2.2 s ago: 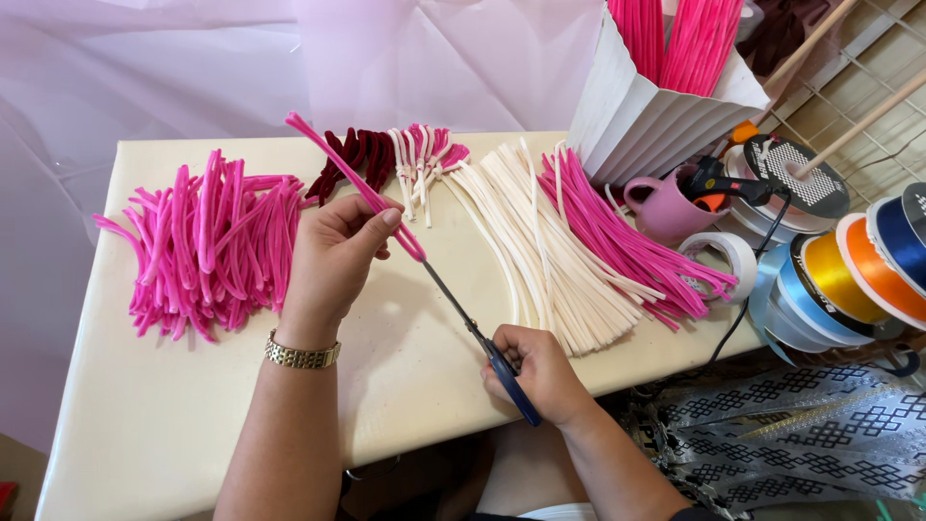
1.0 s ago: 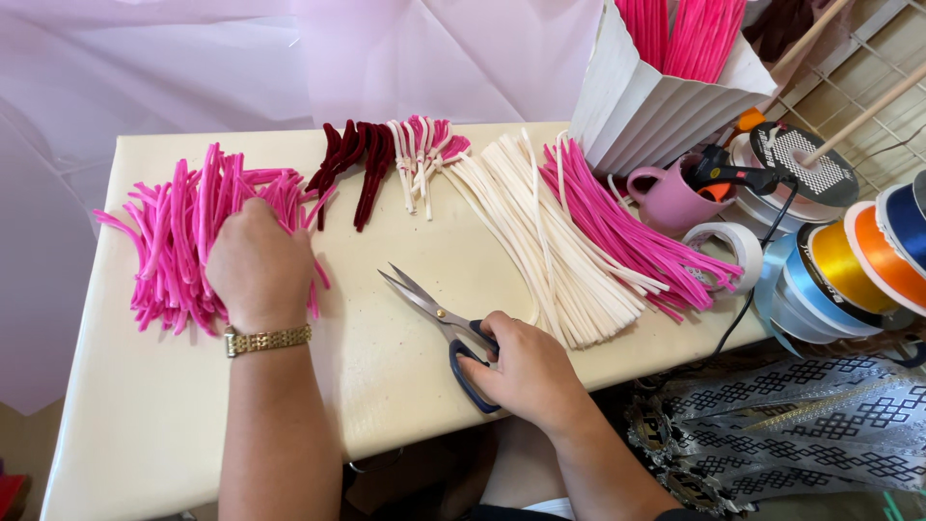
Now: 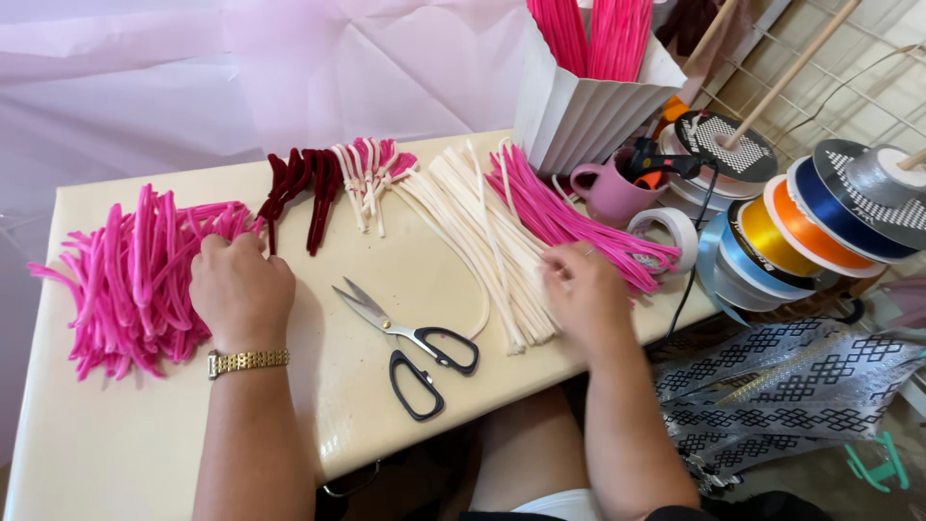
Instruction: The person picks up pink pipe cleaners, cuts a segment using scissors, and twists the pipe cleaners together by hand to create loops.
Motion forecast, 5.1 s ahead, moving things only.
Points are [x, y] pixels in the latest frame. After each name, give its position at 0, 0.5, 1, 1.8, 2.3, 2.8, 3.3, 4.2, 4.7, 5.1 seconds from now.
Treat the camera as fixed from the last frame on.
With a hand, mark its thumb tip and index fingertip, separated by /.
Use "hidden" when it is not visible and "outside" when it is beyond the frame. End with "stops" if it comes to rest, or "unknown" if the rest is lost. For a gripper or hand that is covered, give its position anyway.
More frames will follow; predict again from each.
pink pipe cleaner: hidden hidden [628, 157] [654, 138] [427, 255] [403, 229] [401, 208] [398, 243] [378, 279] [370, 281]
left hand: [267, 266]/[258, 252] [288, 259]/[280, 248] [323, 254]/[316, 249] [329, 251]/[323, 246] [357, 227]/[364, 216] [262, 197]/[279, 195] [264, 198]/[273, 195] [328, 220]/[323, 205] [363, 226]/[358, 218] [353, 220]/[348, 213]
right hand: [548, 276]/[545, 262] [572, 227]/[572, 225] [633, 184]/[633, 180] [655, 139]/[650, 136] [439, 253]/[430, 256] [474, 254]/[458, 234] [508, 207]/[499, 193] [482, 197]/[469, 180] [380, 225]/[377, 231] [369, 240]/[363, 244]

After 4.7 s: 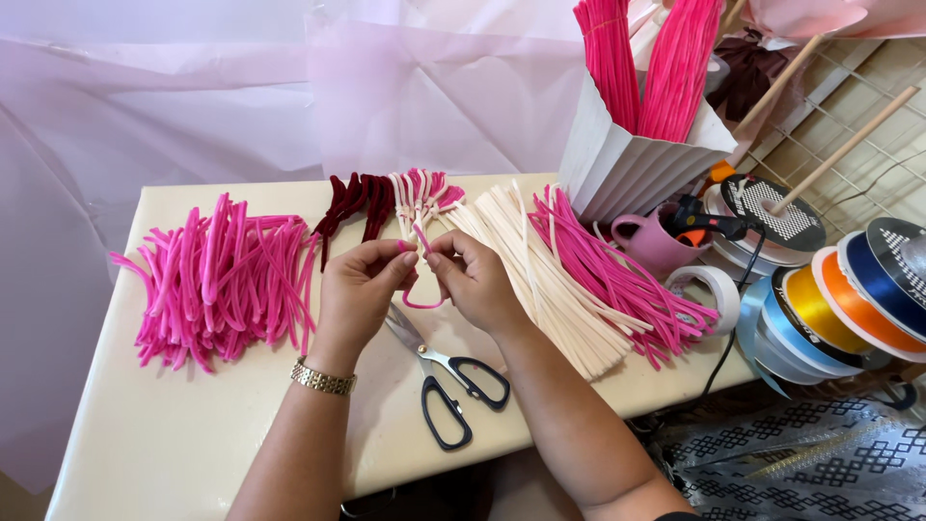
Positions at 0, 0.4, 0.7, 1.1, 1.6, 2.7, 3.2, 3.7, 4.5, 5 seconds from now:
pink pipe cleaner: [422, 305] [414, 307] [407, 312] [409, 314] [416, 311] [417, 314] [419, 313] [419, 316] [407, 288] [375, 277]
left hand: [415, 254]/[411, 245] [406, 247]/[402, 240] [410, 250]/[404, 243] [413, 250]/[405, 245] [416, 248]/[409, 247] [422, 251]/[417, 239] [425, 250]/[414, 239] [420, 248]/[412, 242] [392, 239]/[385, 234] [339, 223]/[333, 222]
right hand: [431, 254]/[426, 259] [419, 267]/[413, 270] [415, 271]/[410, 272] [415, 275]/[410, 274] [419, 252]/[393, 259] [421, 259]/[415, 265] [423, 259]/[418, 269] [415, 263]/[409, 270] [409, 272]/[397, 285] [415, 275]/[362, 295]

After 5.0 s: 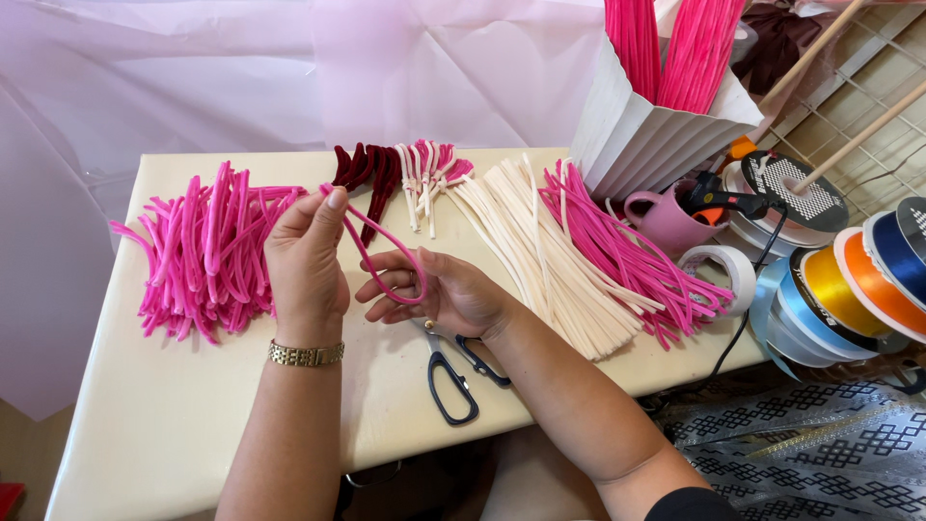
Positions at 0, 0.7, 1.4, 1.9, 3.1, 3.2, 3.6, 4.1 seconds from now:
pink pipe cleaner: [379, 247] [366, 245] [357, 239] [353, 237] [349, 235] [350, 228] [367, 175] [350, 184]
left hand: [342, 191]/[336, 189] [328, 188]/[321, 189] [318, 188]/[314, 188] [313, 184]/[309, 186] [309, 182]/[303, 179] [326, 179]/[320, 170] [422, 227]/[415, 218] [394, 211]/[392, 220]
right hand: [420, 246]/[366, 266] [402, 267]/[382, 277] [398, 281]/[390, 281] [401, 283]/[388, 278] [393, 279]/[385, 278] [396, 270]/[389, 271] [411, 241]/[403, 241] [422, 230]/[408, 237]

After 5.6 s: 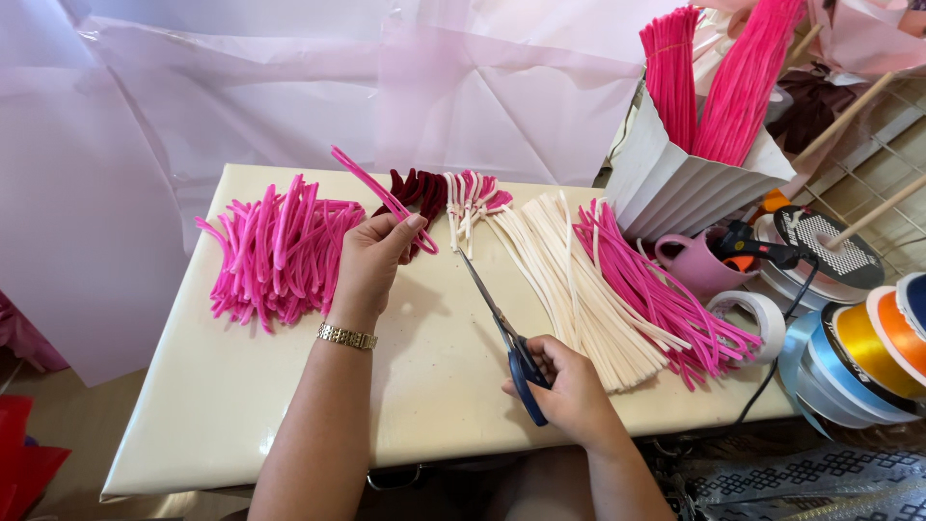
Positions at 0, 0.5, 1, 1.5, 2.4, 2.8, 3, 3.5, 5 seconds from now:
dark-handled scissors: [505, 327] [491, 330] [493, 332] [499, 332] [526, 322] [549, 312] [553, 305] [592, 307] [592, 307]
pink pipe cleaner: [386, 198] [399, 202] [408, 203] [413, 204] [375, 252] [381, 259] stops
cream pipe cleaner: hidden [491, 324] [491, 324] [491, 324] [491, 324] [491, 324] [491, 324] [504, 307] hidden
left hand: [420, 218]/[418, 240] [432, 225]/[422, 249] [439, 231]/[421, 258] [443, 234]/[439, 243] [372, 281]/[360, 291] [411, 257]/[393, 258] [507, 327]/[479, 327] [509, 315]/[492, 323] [494, 287]/[495, 286]
right hand: [502, 388]/[513, 361] [482, 380]/[512, 369] [482, 375]/[511, 367] [494, 368]/[513, 363] [527, 360]/[541, 360] [537, 342]/[557, 349] [539, 336]/[561, 334] [542, 319]/[538, 322] [716, 228]/[705, 233]

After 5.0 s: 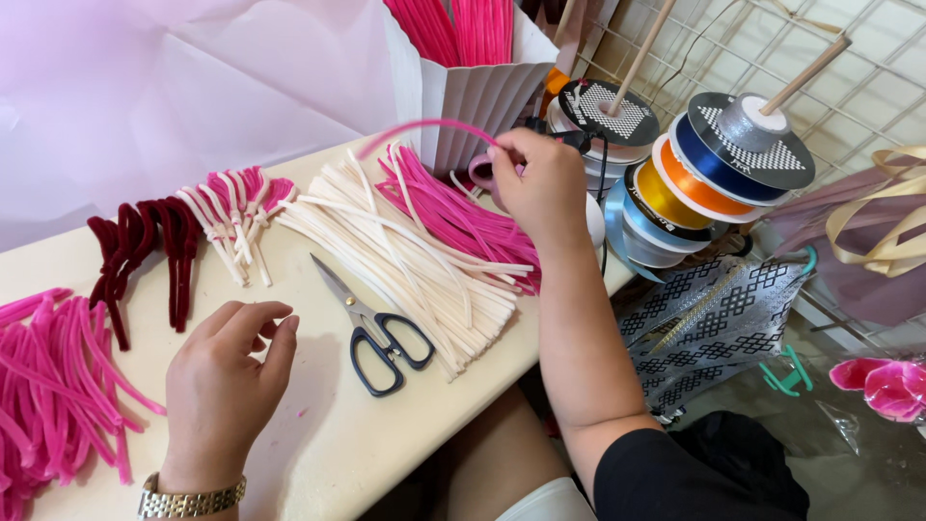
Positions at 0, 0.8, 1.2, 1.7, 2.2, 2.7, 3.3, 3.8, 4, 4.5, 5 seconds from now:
pink pipe cleaner: [477, 133] [254, 309] [240, 301] [234, 288] [231, 283] [283, 335] [283, 346] [280, 348] [279, 349] [276, 347] [275, 338]
left hand: [286, 323]/[289, 320] [237, 302]/[253, 290] [167, 297]/[193, 292] [96, 311]/[106, 308] [101, 309]/[114, 295] [222, 307]/[219, 304] [222, 302]/[236, 305] [228, 307]/[236, 300] [229, 311]/[235, 300] [222, 309]/[232, 309] [242, 305]/[244, 314]
right hand: [495, 149]/[487, 157] [280, 310]/[277, 308] [290, 308]/[258, 275] [322, 291]/[277, 299] [301, 277]/[274, 269] [291, 289]/[292, 295] [289, 310]/[320, 317] [286, 311]/[307, 324] [286, 314]/[306, 324] [280, 319]/[285, 327] [280, 337]/[308, 354]

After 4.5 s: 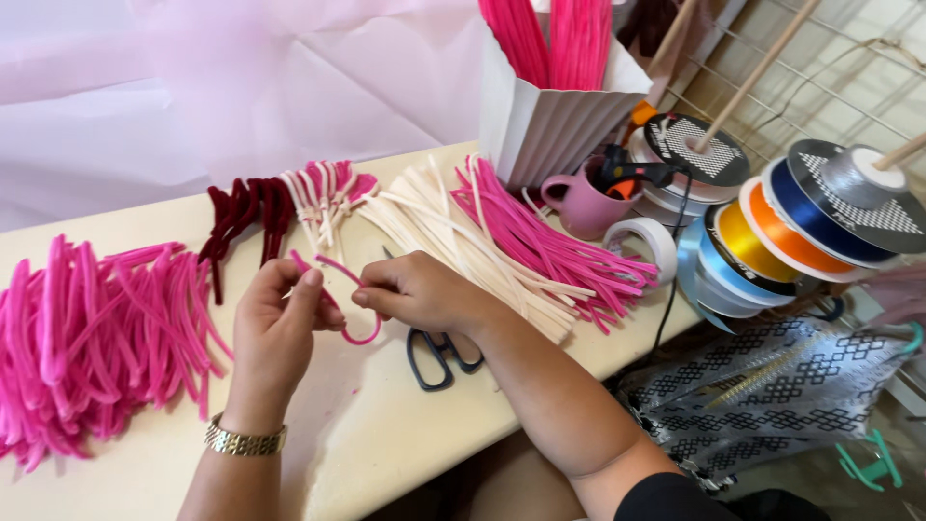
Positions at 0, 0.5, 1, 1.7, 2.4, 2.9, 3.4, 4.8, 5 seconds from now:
left hand: [307, 279]/[315, 280] [326, 278]/[326, 286] [333, 280]/[325, 278] [320, 275]/[328, 271] [336, 281]/[342, 281] [332, 280]/[338, 269] [337, 274]/[342, 270] [321, 269]/[327, 266] [309, 266]/[318, 260]
right hand: [356, 296]/[358, 305] [354, 313]/[374, 333] [360, 317]/[376, 345] [355, 321]/[373, 348] [354, 293]/[357, 308] [358, 286]/[359, 310] [342, 291]/[355, 319] [342, 279]/[332, 312] [340, 283]/[333, 316]

